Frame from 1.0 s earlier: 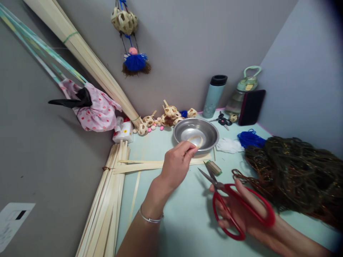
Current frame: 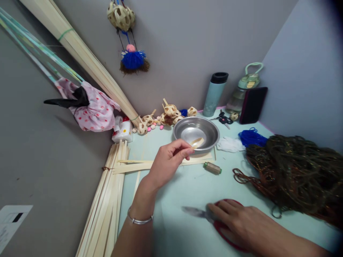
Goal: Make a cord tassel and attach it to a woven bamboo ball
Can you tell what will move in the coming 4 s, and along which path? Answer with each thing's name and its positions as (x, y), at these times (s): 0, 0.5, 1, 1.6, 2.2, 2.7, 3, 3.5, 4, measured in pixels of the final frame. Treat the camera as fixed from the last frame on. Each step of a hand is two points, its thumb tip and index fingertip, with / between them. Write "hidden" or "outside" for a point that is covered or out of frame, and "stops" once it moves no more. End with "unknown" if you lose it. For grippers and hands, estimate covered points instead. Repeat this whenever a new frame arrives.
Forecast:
bamboo strip ring: (197, 143) (194, 142) (194, 140) (212, 157) (200, 144) (193, 137) (210, 156) (211, 143) (195, 136)
red-handled scissors: (230, 218) (228, 226) stops
small thread spool: (212, 168) (219, 163) (237, 157) stops
left hand: (194, 150)/(193, 155) (191, 147)/(190, 152) (192, 145)/(190, 150) (205, 162)/(204, 166) (190, 139)/(190, 142) (189, 139)/(184, 143) (212, 165)/(211, 166) (202, 146)/(204, 145) (193, 140)/(191, 141)

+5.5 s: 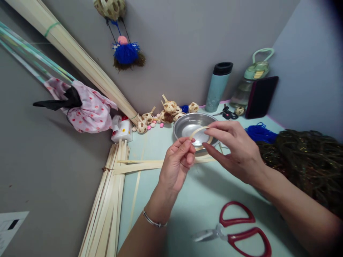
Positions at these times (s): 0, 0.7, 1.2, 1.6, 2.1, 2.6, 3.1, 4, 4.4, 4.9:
bamboo strip ring: (200, 138) (220, 161) (218, 156) (204, 142) (196, 136) (226, 165) (203, 140) (235, 173) (198, 135) (191, 133)
left hand: (193, 140)/(193, 141) (217, 171)/(218, 176) (214, 162)/(216, 152) (197, 146)/(197, 148) (193, 141)/(192, 143) (222, 174)/(221, 176) (197, 144)/(200, 145) (232, 180)/(230, 172) (202, 145)/(199, 146) (193, 141)/(191, 143)
right hand: (206, 143)/(200, 135) (210, 149)/(221, 159) (211, 137)/(207, 140) (223, 128)/(218, 126) (206, 149)/(204, 157) (216, 148)/(220, 157) (222, 133)/(218, 141) (218, 158)/(220, 165) (208, 143)/(213, 144) (196, 150)/(197, 153)

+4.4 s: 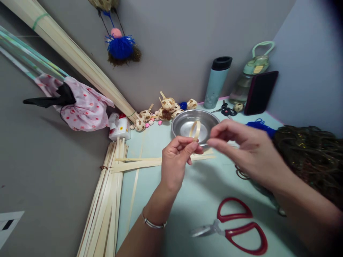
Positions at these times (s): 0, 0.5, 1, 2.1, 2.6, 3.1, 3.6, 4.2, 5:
bamboo strip ring: (195, 131) (188, 130) (189, 130) (195, 155) (199, 153) (208, 171) (216, 158) (194, 139) (222, 155)
left hand: (199, 142)/(196, 143) (190, 138)/(188, 140) (193, 139)/(191, 141) (196, 144)/(193, 157) (196, 156)/(205, 162) (204, 173)/(209, 182) (211, 164)/(219, 157) (188, 137)/(192, 136) (221, 163)/(225, 155)
right hand: (205, 140)/(210, 140) (193, 147)/(194, 150) (210, 139)/(214, 139) (200, 152)/(204, 159) (207, 160)/(206, 164) (220, 166)/(219, 165) (209, 147)/(211, 153) (202, 144)/(195, 140) (210, 138)/(219, 148)

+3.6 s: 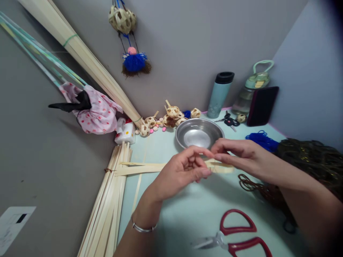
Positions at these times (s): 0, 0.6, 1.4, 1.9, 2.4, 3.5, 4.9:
bamboo strip ring: (220, 166) (198, 147) (225, 163) (200, 147) (204, 149) (207, 148) (220, 171)
left hand: (214, 171)/(222, 166) (193, 145)/(197, 144) (224, 171)/(228, 164) (195, 146)/(200, 141) (201, 149)/(205, 145) (198, 146)/(205, 142) (225, 179)/(227, 182)
right hand: (213, 155)/(215, 161) (206, 153)/(199, 148) (213, 147)/(223, 157) (208, 151)/(203, 144) (202, 157)/(200, 160) (225, 135)/(223, 141) (217, 148)/(220, 159)

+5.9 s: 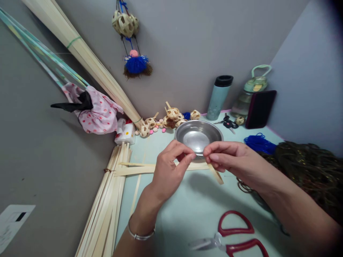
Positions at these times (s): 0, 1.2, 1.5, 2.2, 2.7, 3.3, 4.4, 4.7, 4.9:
bamboo strip ring: (215, 171) (200, 167) (194, 169) (195, 162) (194, 164) (195, 162) (202, 168) (200, 172) (200, 170)
left hand: (196, 155)/(197, 159) (203, 156)/(204, 155) (199, 153)/(198, 156) (205, 162)/(204, 157) (209, 168)/(206, 169) (206, 161)/(204, 157) (203, 154)/(208, 149) (206, 158)/(204, 157) (206, 157)/(200, 159)
right hand: (207, 155)/(204, 155) (204, 161)/(204, 165) (204, 165)/(206, 170) (207, 162)/(209, 168) (206, 161)/(211, 162) (206, 158)/(210, 160) (208, 160)/(198, 155) (211, 161)/(198, 157) (212, 160)/(200, 153)

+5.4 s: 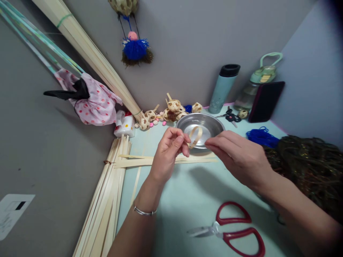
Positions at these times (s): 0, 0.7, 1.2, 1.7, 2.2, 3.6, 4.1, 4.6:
bamboo strip ring: (196, 136) (200, 160) (203, 156) (201, 157) (202, 165) (174, 175) stops
left hand: (183, 134)/(181, 139) (195, 147)/(194, 150) (199, 148)/(203, 143) (201, 154)/(203, 159) (204, 147)/(207, 139) unknown
right hand: (211, 146)/(205, 148) (208, 149)/(208, 154) (204, 154)/(205, 157) (204, 156)/(207, 156) (211, 149)/(208, 152) (195, 171)/(188, 168) (193, 172)/(188, 172) (193, 172)/(187, 173)

